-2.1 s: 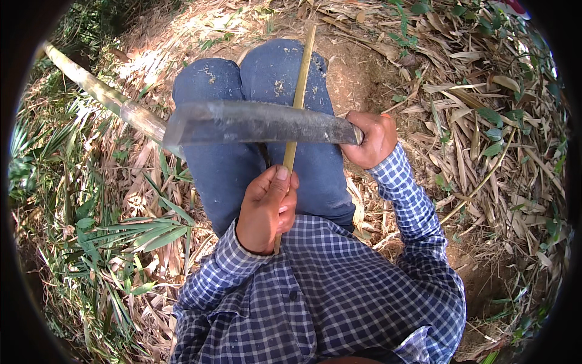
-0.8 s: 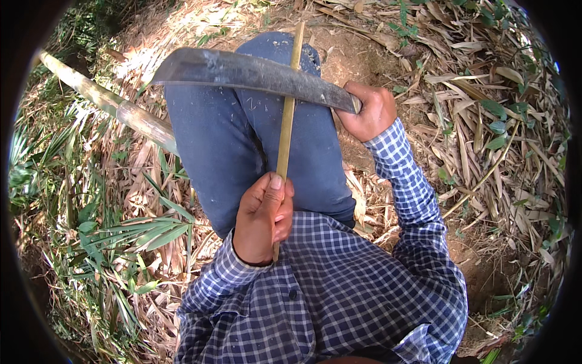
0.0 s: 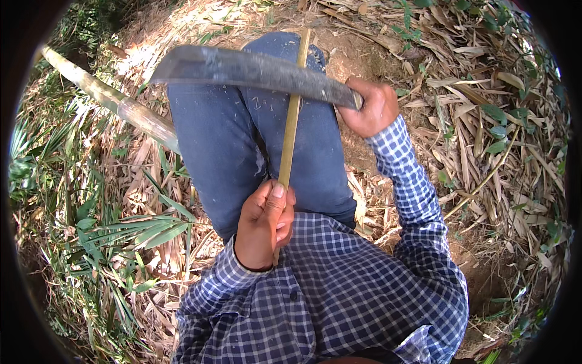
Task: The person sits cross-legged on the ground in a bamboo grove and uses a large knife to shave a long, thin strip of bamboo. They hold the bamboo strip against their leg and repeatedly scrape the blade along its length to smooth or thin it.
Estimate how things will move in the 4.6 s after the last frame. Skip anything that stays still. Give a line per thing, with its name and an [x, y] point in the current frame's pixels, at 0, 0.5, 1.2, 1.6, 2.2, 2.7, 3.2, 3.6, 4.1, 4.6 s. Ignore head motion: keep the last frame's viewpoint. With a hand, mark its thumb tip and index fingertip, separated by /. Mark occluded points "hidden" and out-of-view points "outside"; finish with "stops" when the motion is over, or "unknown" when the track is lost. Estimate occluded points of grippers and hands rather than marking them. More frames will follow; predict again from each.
large knife with orange handle: [271, 74] [264, 86] [279, 36] [310, 10] [267, 140] [273, 79] [273, 90] [296, 37] [284, 65] [277, 65]
left hand: [276, 181]/[292, 200] [276, 184]/[291, 203] [276, 188]/[290, 207] [271, 186]/[287, 207] [265, 171]/[282, 196] [265, 177]/[280, 203] [264, 184]/[280, 208] [268, 187]/[284, 210] [271, 185]/[287, 207] [269, 189]/[286, 210]
right hand: [334, 94]/[343, 92] [330, 99]/[340, 95] [332, 78]/[340, 76] [343, 68]/[347, 63] [327, 130]/[344, 125] [337, 106]/[349, 107] [341, 97]/[348, 95] [348, 79]/[354, 80] [344, 99]/[353, 101] [338, 89]/[344, 87]

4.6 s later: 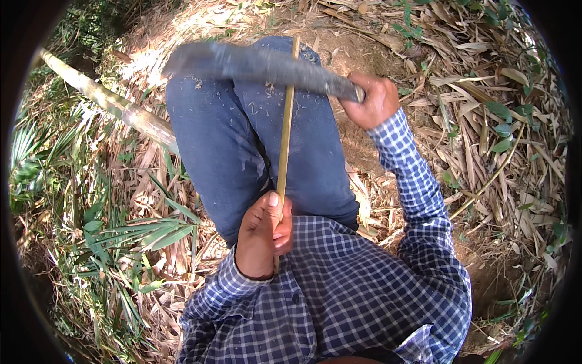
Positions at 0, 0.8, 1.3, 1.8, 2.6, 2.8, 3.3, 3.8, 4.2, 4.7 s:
large knife with orange handle: [277, 69] [272, 97] [271, 95] [267, 140] [292, 30] [272, 127] [278, 74] [309, 29] [277, 123] [278, 107]
thin bamboo strip: [285, 153] [278, 152] [280, 152] [282, 153] [281, 153] [285, 153] [282, 153] [266, 151] [272, 129] [276, 141]
left hand: [270, 193]/[286, 214] [267, 192]/[277, 213] [266, 194]/[278, 215] [269, 193]/[284, 214] [269, 197]/[285, 215] [273, 195]/[289, 209] [271, 197]/[288, 210] [258, 188]/[285, 191] [264, 164]/[285, 152] [268, 185]/[282, 167]
right hand: [339, 91]/[345, 89] [332, 108]/[344, 105] [339, 94]/[345, 93] [329, 126]/[340, 119] [346, 76]/[348, 75] [336, 120]/[345, 114] [338, 95]/[343, 91] [354, 83]/[355, 78] [336, 132]/[350, 129] [342, 117]/[352, 113]

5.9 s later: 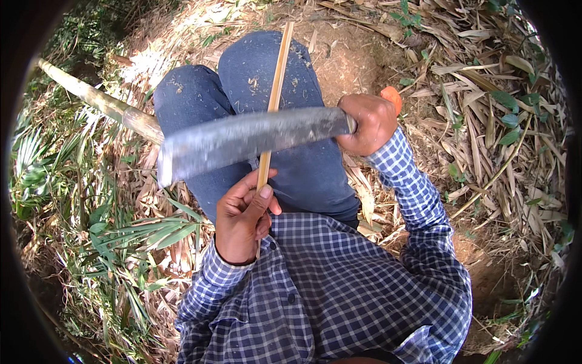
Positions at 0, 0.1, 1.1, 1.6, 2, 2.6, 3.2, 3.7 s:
large knife with orange handle: [271, 131] [278, 65] [273, 140] [271, 88] [276, 74] [298, 31] [279, 109] [300, 43]
right hand: [336, 122]/[345, 113] [339, 103]/[350, 98] [336, 124]/[349, 121] [338, 108]/[352, 106] [341, 95]/[351, 96] [358, 83]/[360, 79] [343, 110]/[353, 106] [356, 90]/[360, 86]

